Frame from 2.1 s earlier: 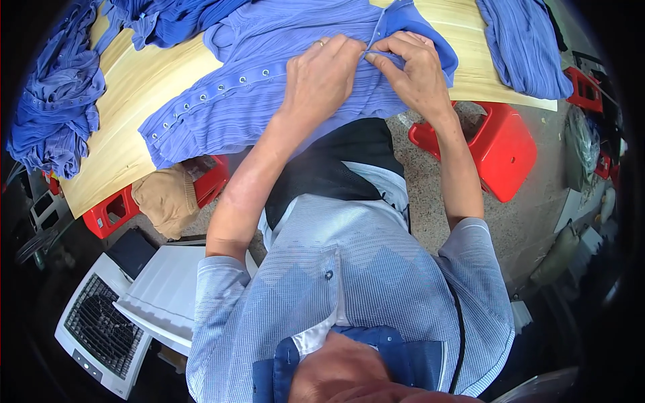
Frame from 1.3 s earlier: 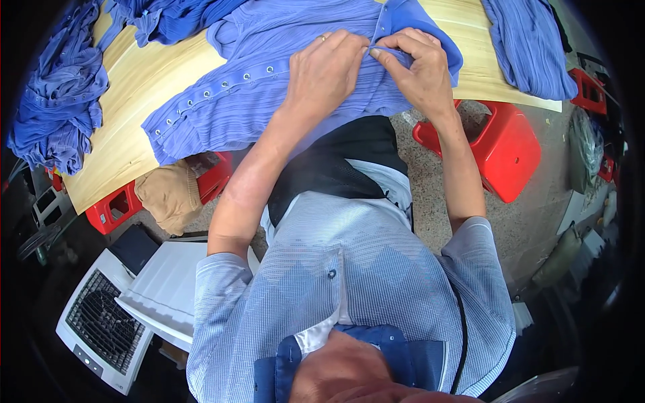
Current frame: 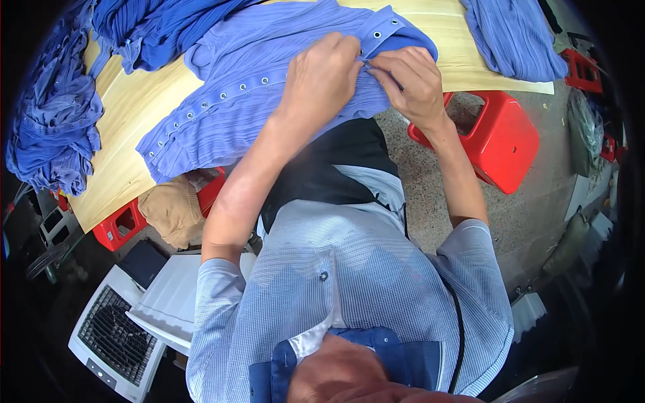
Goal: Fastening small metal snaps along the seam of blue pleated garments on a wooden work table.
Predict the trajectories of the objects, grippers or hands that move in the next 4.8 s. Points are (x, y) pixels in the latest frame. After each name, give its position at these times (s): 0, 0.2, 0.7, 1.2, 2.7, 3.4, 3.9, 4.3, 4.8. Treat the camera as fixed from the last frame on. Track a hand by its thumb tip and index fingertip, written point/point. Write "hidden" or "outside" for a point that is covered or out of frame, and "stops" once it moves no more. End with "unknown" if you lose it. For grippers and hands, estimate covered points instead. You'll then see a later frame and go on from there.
periwinkle pleated top with metal snaps: (258, 91) (259, 90) (260, 90) (261, 91) (279, 86) stops
left hand: (357, 64)/(351, 54) (360, 65)/(358, 56) (360, 54)/(360, 48) (359, 55)/(362, 50) (382, 73)/(378, 63) (382, 59)/(377, 47) (382, 54)/(380, 47) (380, 54)/(382, 49) (384, 58)/(386, 51)
right hand: (375, 69)/(376, 63) (375, 70)/(378, 63) (372, 57)/(377, 49) (372, 54)/(376, 48) (396, 69)/(398, 56) (398, 74)/(398, 60) (398, 65)/(401, 58) (393, 55)/(400, 48) (398, 57)/(402, 47)

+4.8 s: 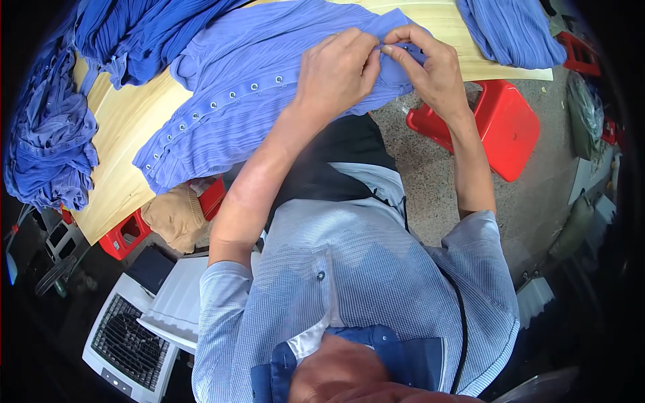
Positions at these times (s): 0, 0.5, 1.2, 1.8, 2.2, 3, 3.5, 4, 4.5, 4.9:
periwinkle pleated top with metal snaps: (270, 91) (271, 90) (269, 92) (263, 88) (275, 74) (271, 89) (277, 82) stops
left hand: (374, 53)/(376, 45) (373, 51)/(374, 43) (372, 54)/(373, 47) (358, 59)/(364, 53) (361, 56)/(369, 47) (384, 64)/(389, 55) (396, 54)/(390, 41) (390, 43)/(389, 35) stops
right hand: (389, 50)/(392, 40) (392, 61)/(390, 47) (384, 53)/(390, 49) (374, 61)/(378, 57) (377, 56)/(381, 53) (413, 64)/(416, 57) (414, 63)/(413, 53) (406, 55)/(408, 45) stops

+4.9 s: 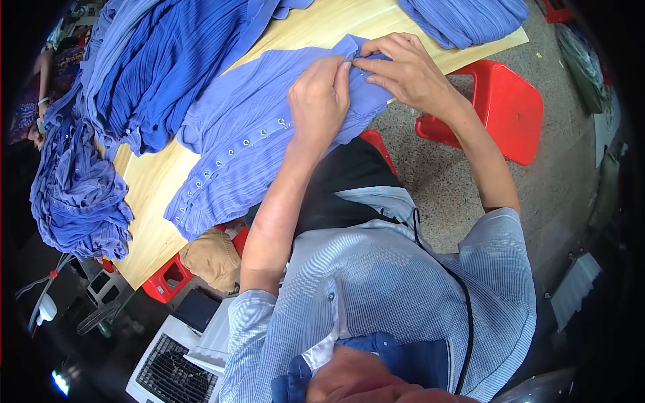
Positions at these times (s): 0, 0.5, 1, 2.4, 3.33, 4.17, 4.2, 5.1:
left hand: (347, 65)/(343, 64) (347, 68)/(344, 66) (346, 69)/(344, 65) (345, 69)/(345, 64) (342, 72)/(345, 62) (354, 75)/(360, 61) (355, 76)/(361, 63) (363, 78)/(357, 61)
right hand: (370, 79)/(363, 65) (362, 73)/(366, 63) (363, 78)/(355, 69) (361, 70)/(359, 62) (363, 66)/(359, 59) (382, 67)/(376, 61) (385, 68)/(379, 61) (372, 65)/(368, 55)

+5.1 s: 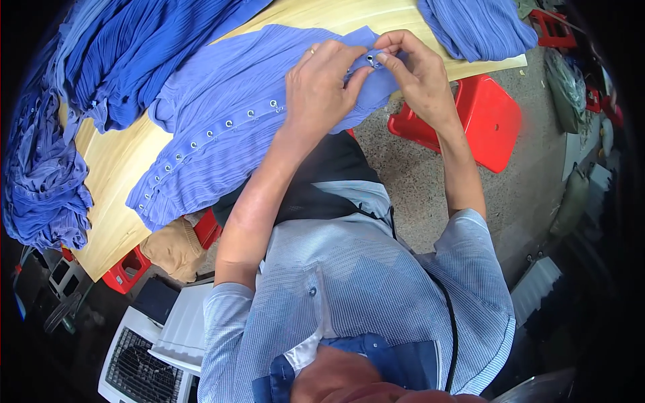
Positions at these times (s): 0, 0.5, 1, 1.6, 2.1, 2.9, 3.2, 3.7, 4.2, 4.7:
periwinkle pleated top with metal snaps: (249, 118) (250, 120) (241, 126) (253, 122) (239, 118) (248, 122) (244, 123) (229, 136) stops
left hand: (365, 70)/(363, 52) (367, 69)/(363, 53) (358, 73)/(351, 57) (208, 167)/(175, 146) (188, 154)/(164, 146) (188, 93)/(163, 90) (161, 101)/(154, 87) (64, 135)/(55, 136) (180, 181)/(157, 168) (181, 187)/(169, 185)
right hand: (377, 59)/(374, 48) (384, 52)/(384, 36) (374, 45)/(368, 36) (394, 36)/(388, 22) (375, 34)/(389, 0) (385, 43)/(374, 35) (384, 47)/(375, 39) (382, 40)/(367, 17) (285, 54)/(273, 44) (206, 51)/(207, 48)

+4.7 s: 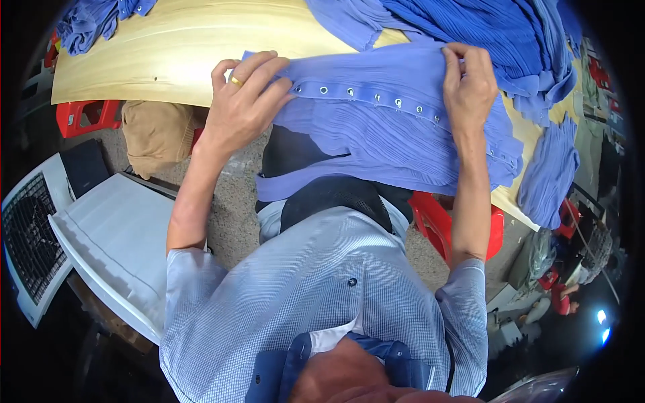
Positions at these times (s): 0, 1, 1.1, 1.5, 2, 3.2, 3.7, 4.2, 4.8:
periwinkle pleated top with metal snaps: (399, 116) (388, 110) (385, 110) (384, 104) (378, 99) (379, 101) (378, 100) (372, 100) (357, 98)
left hand: (285, 95)/(286, 81) (276, 69)/(261, 62) (278, 71)/(265, 64) (248, 64)/(238, 60) (236, 81)/(228, 75) (306, 75)/(310, 67) (304, 86)/(314, 73) (279, 84)/(284, 73) (283, 72)/(285, 67)
right hand: (443, 51)/(446, 50) (341, 107)/(345, 82) (342, 106)/(345, 83) (338, 99)/(341, 79) (339, 92)/(340, 74) (327, 84)/(330, 77) (329, 81)/(329, 77) (328, 100)/(316, 88) (298, 96)/(295, 82)

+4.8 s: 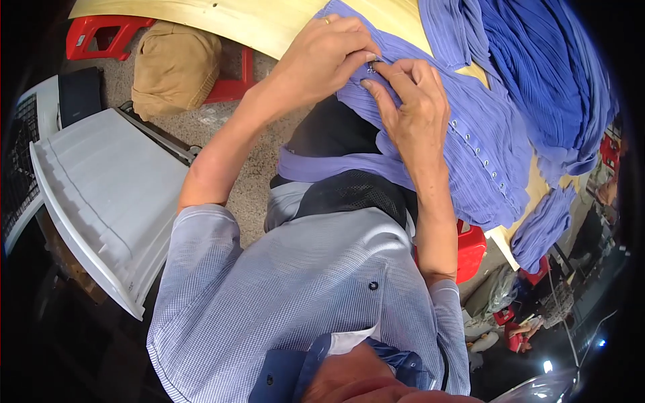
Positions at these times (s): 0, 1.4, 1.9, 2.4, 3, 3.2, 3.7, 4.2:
periwinkle pleated top with metal snaps: (433, 113) (438, 119) (440, 115) (441, 119) (430, 121) (425, 115) (433, 117) (454, 91)
left hand: (369, 56)/(372, 52) (372, 65)/(373, 56) (366, 67)/(363, 56) (321, 80)/(302, 68) (283, 61)/(288, 66) (285, 57)/(272, 53) (275, 15)/(298, 5) outside
right hand: (373, 86)/(378, 71) (386, 68)/(391, 68) (383, 70)/(390, 60) (384, 54)/(392, 49) (382, 73)/(396, 67) (358, 83)/(364, 70) (334, 81)/(348, 69) (376, 13)/(393, 8)

